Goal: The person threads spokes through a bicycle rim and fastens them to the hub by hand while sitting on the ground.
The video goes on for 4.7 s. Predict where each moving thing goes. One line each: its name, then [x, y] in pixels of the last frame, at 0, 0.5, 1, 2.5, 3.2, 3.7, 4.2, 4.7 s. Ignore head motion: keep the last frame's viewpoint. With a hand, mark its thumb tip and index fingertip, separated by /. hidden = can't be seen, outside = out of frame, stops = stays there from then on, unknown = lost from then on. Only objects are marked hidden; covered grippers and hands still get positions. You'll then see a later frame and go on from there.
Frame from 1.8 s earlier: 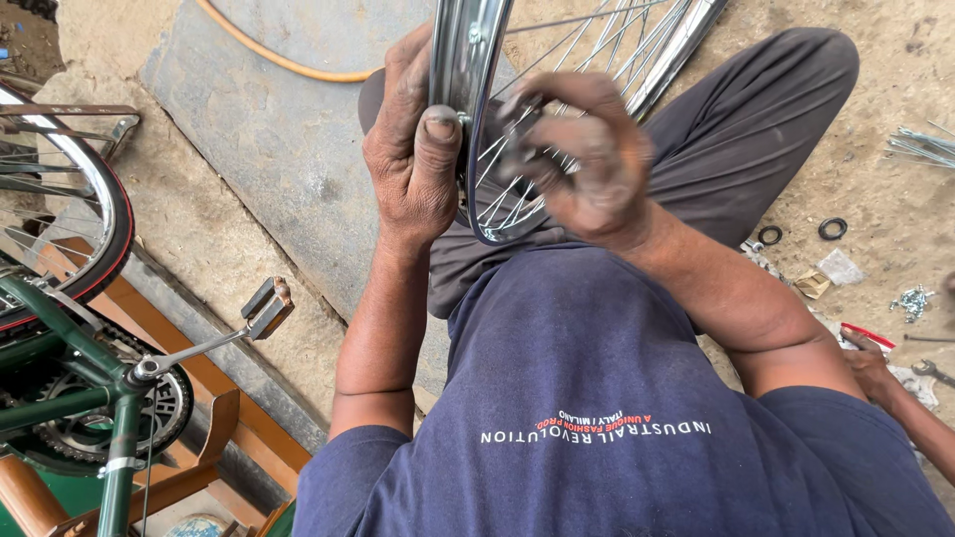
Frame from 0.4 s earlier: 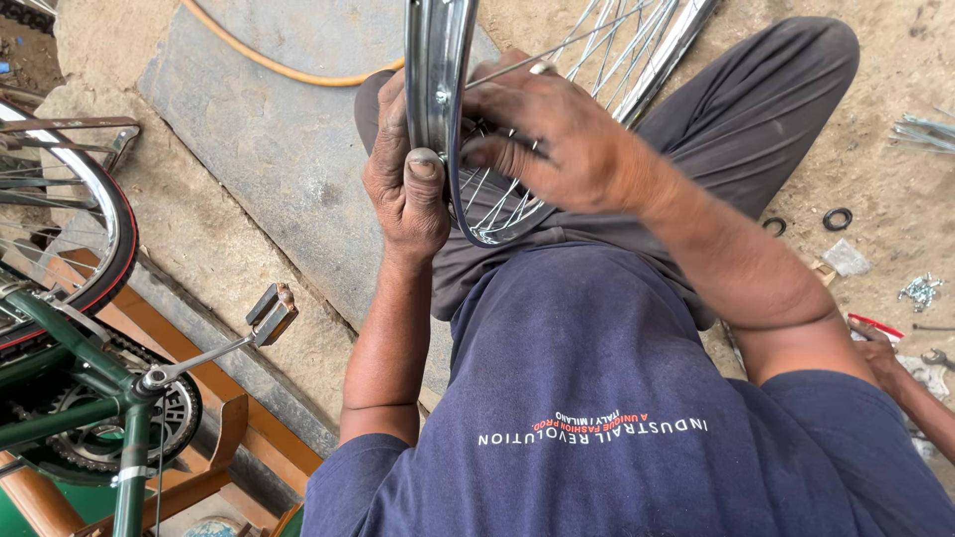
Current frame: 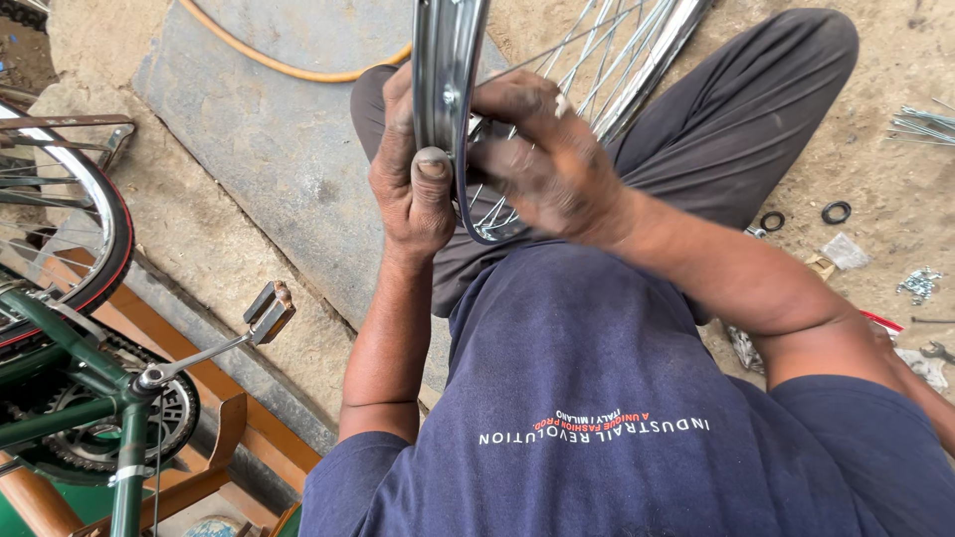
small metal spoke key: hidden hidden hidden hidden [472, 121] [479, 148] [489, 155] hidden
left hand: [438, 166]/[436, 86] [445, 175]/[437, 80] [435, 165]/[433, 73] [436, 159]/[449, 72] [430, 154]/[416, 63] [434, 152]/[420, 65] [447, 148]/[441, 67] [430, 112]/[416, 28]
right hand: [470, 172]/[476, 155] [495, 171]/[461, 128] [495, 121]/[482, 99] [480, 128]/[463, 101] [498, 134]/[491, 128] [474, 154]/[490, 121] [477, 168]/[495, 125] [471, 186]/[493, 139]

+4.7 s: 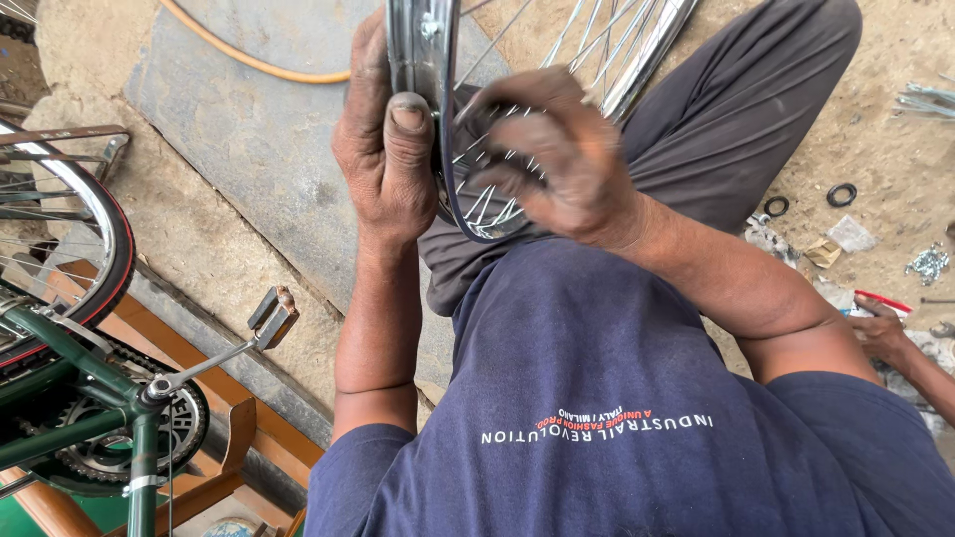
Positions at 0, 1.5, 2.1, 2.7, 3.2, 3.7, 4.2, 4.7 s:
chrome spoked bicycle wheel: [433, 67] [467, 71] [469, 69] [480, 79] [465, 63] [433, 60] [444, 68] [447, 60]
small metal spoke key: hidden hidden hidden hidden [495, 146] [473, 151] [478, 154] hidden
left hand: [412, 111]/[395, 26] [440, 118]/[428, 23] [436, 101]/[424, 17] [453, 144]/[453, 60] [444, 155]/[448, 77] [423, 156]/[448, 80] [431, 159]/[429, 65] [421, 108]/[409, 29]
right hand: [459, 185]/[478, 136] [475, 108]/[477, 87] [502, 112]/[516, 60] [493, 176]/[499, 143] [478, 139]/[477, 100] [467, 169]/[473, 118] [469, 173]/[480, 120] [484, 196]/[490, 139]

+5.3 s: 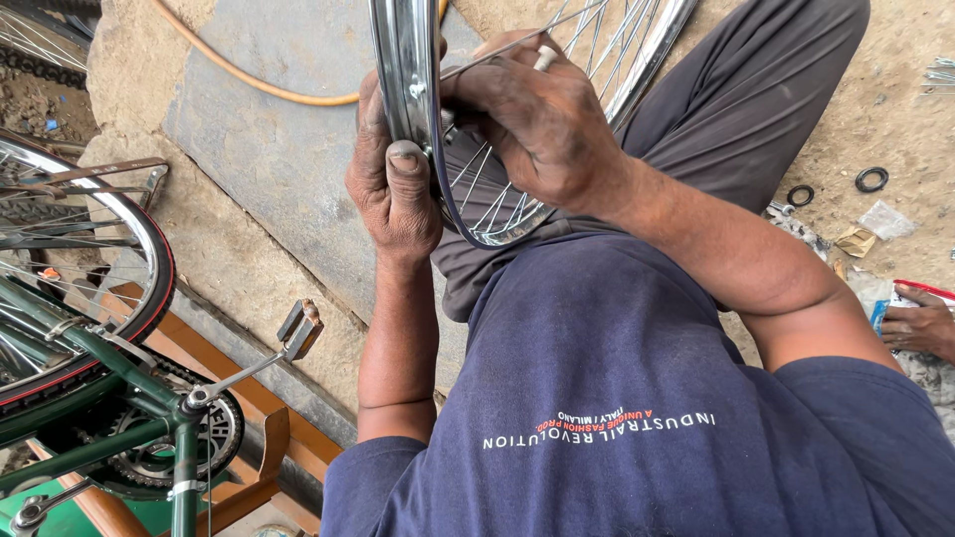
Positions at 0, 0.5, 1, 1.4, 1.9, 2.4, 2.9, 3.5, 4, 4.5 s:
chrome spoked bicycle wheel: [418, 78] [424, 80] [499, 71] [480, 63] [499, 69] [515, 72] [519, 68] [531, 69] [485, 71] [409, 83]
left hand: [409, 161]/[402, 78] [410, 166]/[405, 78] [448, 159]/[457, 71] [477, 146]/[507, 90] [486, 105]/[513, 84] [510, 95]/[550, 83] [498, 101]/[536, 78] [496, 95]/[538, 83] [475, 98]/[516, 67] [463, 101]/[498, 76]
right hand: [469, 111]/[439, 88] [454, 166]/[439, 110] [502, 146]/[512, 99] [461, 167]/[473, 152] [485, 126]/[482, 127] [494, 168]/[486, 127] [508, 165]/[489, 130] [500, 160]/[509, 152] [480, 148]/[484, 102] [453, 183]/[440, 114]

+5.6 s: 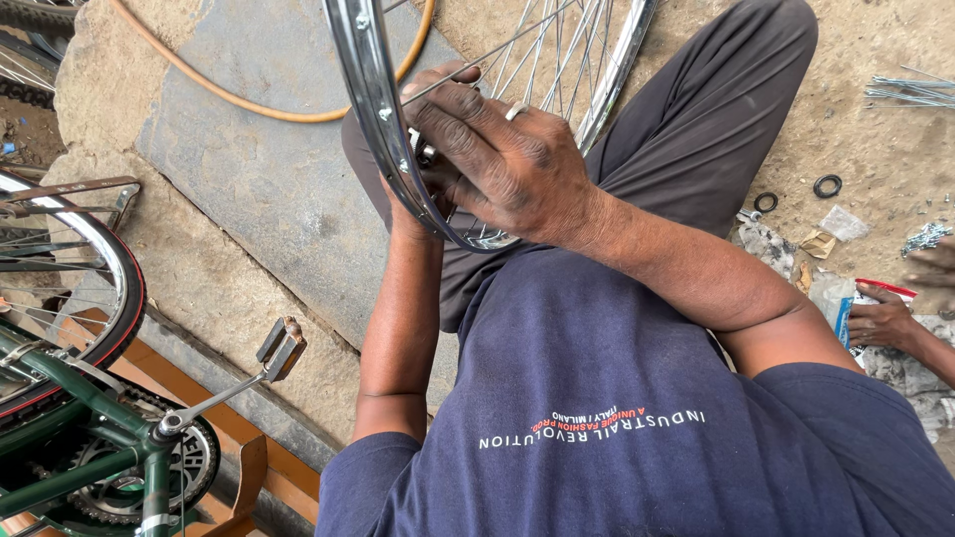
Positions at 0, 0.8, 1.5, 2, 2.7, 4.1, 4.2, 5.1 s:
chrome spoked bicycle wheel: [378, 87] [391, 86] [388, 90] [388, 93] [453, 93] [449, 88] [455, 85] [444, 92]
left hand: [397, 140]/[453, 84] [408, 140]/[455, 103] [437, 122]/[476, 105] [436, 115]/[477, 87] [443, 128]/[499, 82] [434, 175]/[423, 89] [438, 162]/[422, 79] [433, 160]/[418, 81]
right hand: [426, 186]/[418, 113] [419, 171]/[435, 136] [452, 159]/[436, 140] [438, 184]/[422, 148] [472, 195]/[445, 136] [471, 186]/[475, 150] [467, 157]/[495, 106] [455, 177]/[446, 131]

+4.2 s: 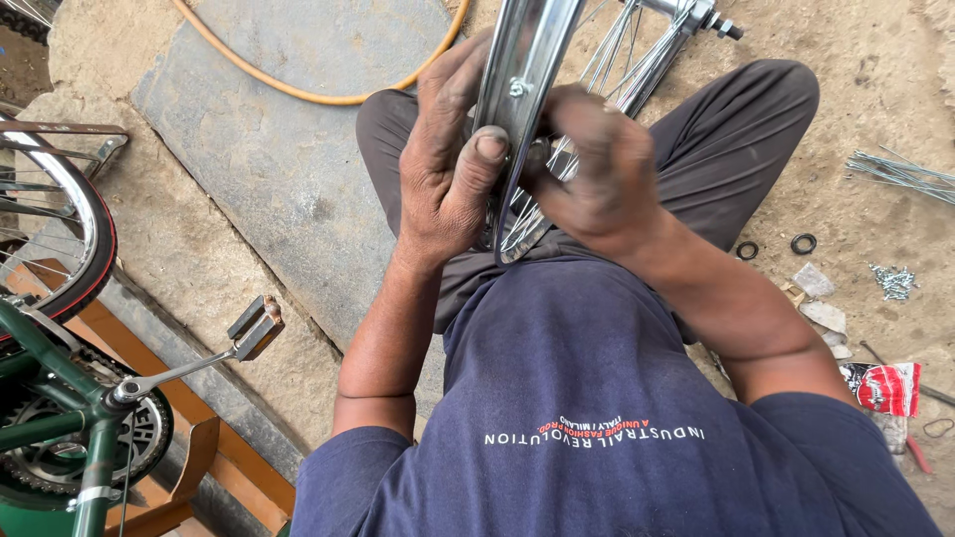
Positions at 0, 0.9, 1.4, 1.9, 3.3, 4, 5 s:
chrome spoked bicycle wheel: [522, 82] [511, 86] [518, 87] [526, 72] [537, 85] [549, 72] [536, 89]
left hand: [495, 151]/[490, 70] [490, 148]/[485, 72] [498, 151]/[487, 74] [498, 80]/[495, 8] [505, 168]/[502, 86] [518, 116]/[517, 35] [503, 177]/[509, 97]
right hand: [512, 154]/[559, 108] [500, 170]/[506, 123] [506, 183]/[510, 109] [507, 180]/[509, 124] [513, 203]/[520, 141] [500, 145]/[511, 105] [539, 148]/[542, 116]

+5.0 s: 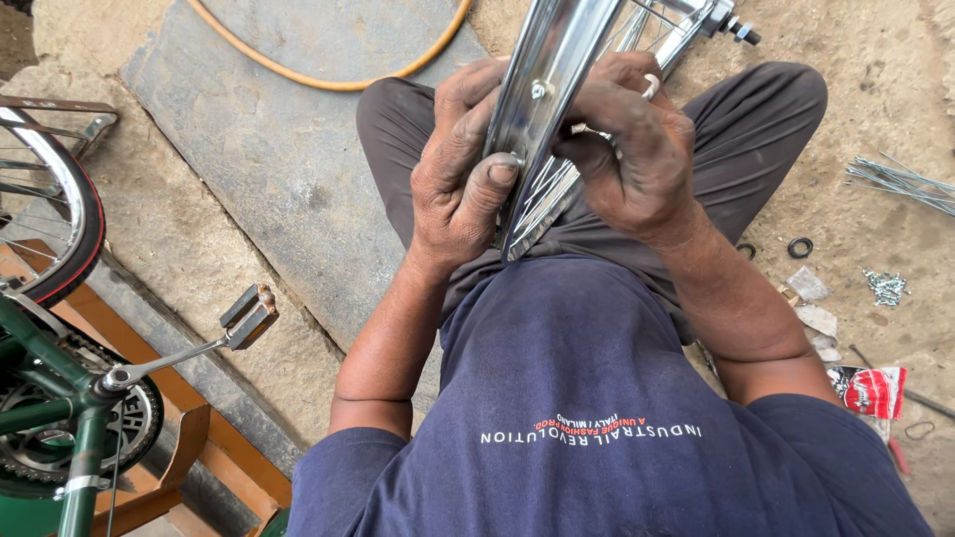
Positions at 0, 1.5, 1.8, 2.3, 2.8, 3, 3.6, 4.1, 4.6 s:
chrome spoked bicycle wheel: [548, 82] [558, 66] [568, 67] [573, 81] [546, 83] [573, 84] [590, 70] [585, 75] [573, 83]
left hand: [511, 172]/[519, 90] [520, 110]/[516, 31] [540, 110]/[541, 25] [529, 163]/[536, 81] [517, 158]/[520, 83] [532, 164]/[538, 93] [549, 102]/[539, 20] [559, 119]/[553, 35] [542, 142]/[541, 57]
right hand: [548, 143]/[553, 110] [516, 147]/[558, 119] [521, 190]/[547, 123] [554, 157]/[560, 131] [533, 172]/[551, 147] [511, 150]/[525, 125] [530, 158]/[557, 118] [523, 198]/[554, 133] [577, 132]/[603, 113]

